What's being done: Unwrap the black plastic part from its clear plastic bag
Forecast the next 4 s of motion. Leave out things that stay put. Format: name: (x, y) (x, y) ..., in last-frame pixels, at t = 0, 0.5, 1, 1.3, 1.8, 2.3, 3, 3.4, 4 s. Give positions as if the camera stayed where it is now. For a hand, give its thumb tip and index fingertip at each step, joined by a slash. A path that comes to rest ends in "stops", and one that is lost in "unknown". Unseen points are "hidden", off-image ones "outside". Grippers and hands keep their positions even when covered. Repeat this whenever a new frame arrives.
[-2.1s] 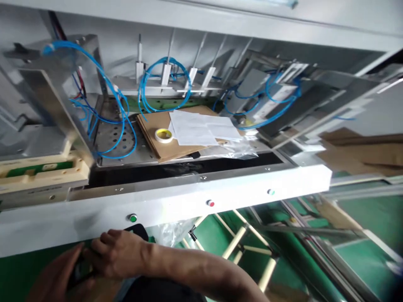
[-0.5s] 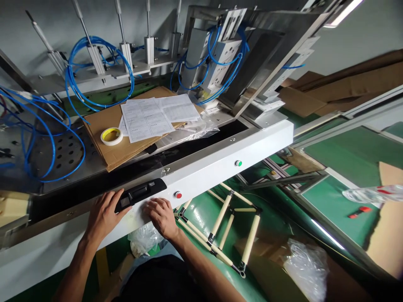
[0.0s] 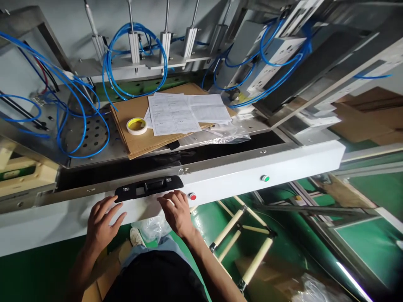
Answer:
black plastic part: (149, 187) (148, 188) (148, 188) (148, 188) (146, 187) (146, 185) (155, 186) (157, 189) (150, 184)
left hand: (121, 211)/(122, 205) (118, 199)/(121, 198) (113, 205)/(114, 201) (112, 209)/(114, 208) (110, 200)/(111, 202) (110, 193)/(112, 192) (133, 202)/(131, 184) (140, 201)/(139, 185) (139, 201)/(137, 179)
right hand: (162, 201)/(154, 195) (180, 193)/(173, 189) (181, 186)/(174, 181) (181, 186)/(174, 182) (180, 182)/(176, 182) (185, 180)/(182, 169) (133, 198)/(136, 178) (139, 207)/(141, 182) (149, 190)/(141, 183)

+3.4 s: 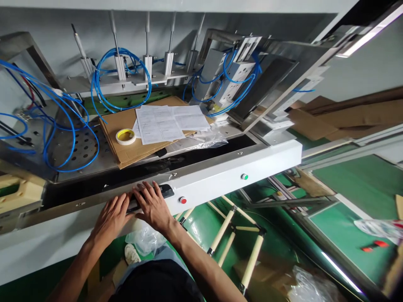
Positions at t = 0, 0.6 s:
black plastic part: (149, 195) (141, 191)
right hand: (131, 215)/(132, 190) (140, 197)/(132, 191)

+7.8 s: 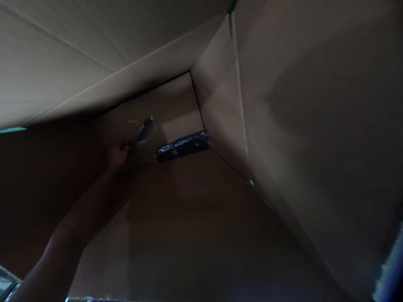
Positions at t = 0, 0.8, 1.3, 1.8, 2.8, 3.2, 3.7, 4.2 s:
black plastic part: (140, 134) (123, 148) hidden hidden hidden hidden hidden hidden
clear plastic bag: (141, 133) (115, 154) outside hidden hidden hidden hidden hidden
left hand: (127, 146)/(123, 142) (116, 153)/(120, 159) unknown

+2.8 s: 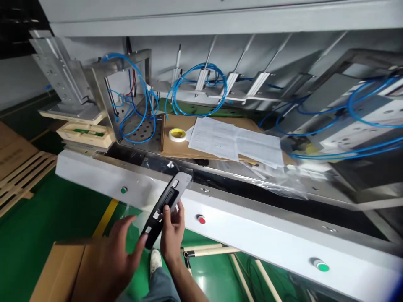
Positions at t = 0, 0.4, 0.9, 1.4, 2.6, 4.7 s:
black plastic part: (165, 206) (181, 195) (170, 171) (163, 174) (142, 158) (92, 127)
clear plastic bag: (150, 200) (183, 196) (181, 188) (173, 176) stops
left hand: (137, 231)/(130, 217) (165, 204)/(167, 188) (151, 178)/(156, 170) (149, 176)/(156, 174) (129, 165)/(135, 161) (100, 191)/(102, 181)
right hand: (166, 205)/(173, 195) (178, 199)/(186, 197) (182, 199)/(177, 199) (170, 205)/(170, 205) (177, 202)/(192, 195) (96, 133)/(101, 126)

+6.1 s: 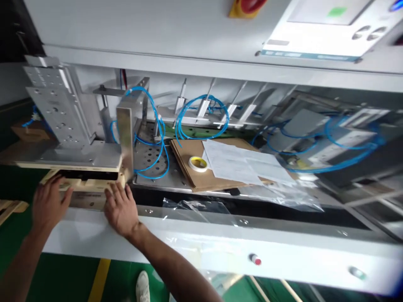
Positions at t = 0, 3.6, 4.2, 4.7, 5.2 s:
left hand: (71, 187)/(64, 176) outside outside outside outside

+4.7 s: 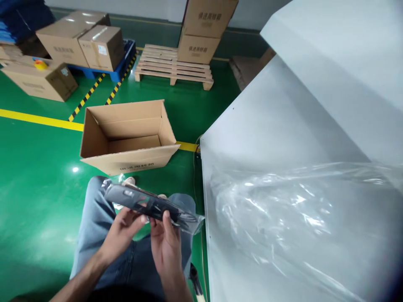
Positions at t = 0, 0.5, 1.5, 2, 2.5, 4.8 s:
black plastic part in clear bag: (150, 206) (128, 212) (127, 223) (133, 232) (125, 240) (128, 247)
left hand: (143, 214)/(141, 207) (122, 204)/(120, 202) (122, 214)/(122, 207) (128, 226)/(123, 218) (118, 217)/(115, 216) unknown
right hand: (167, 208)/(163, 202) (160, 233)/(165, 215) (145, 240)/(142, 235) (154, 236)/(147, 235) (147, 237)/(145, 233) (149, 232)/(152, 210)

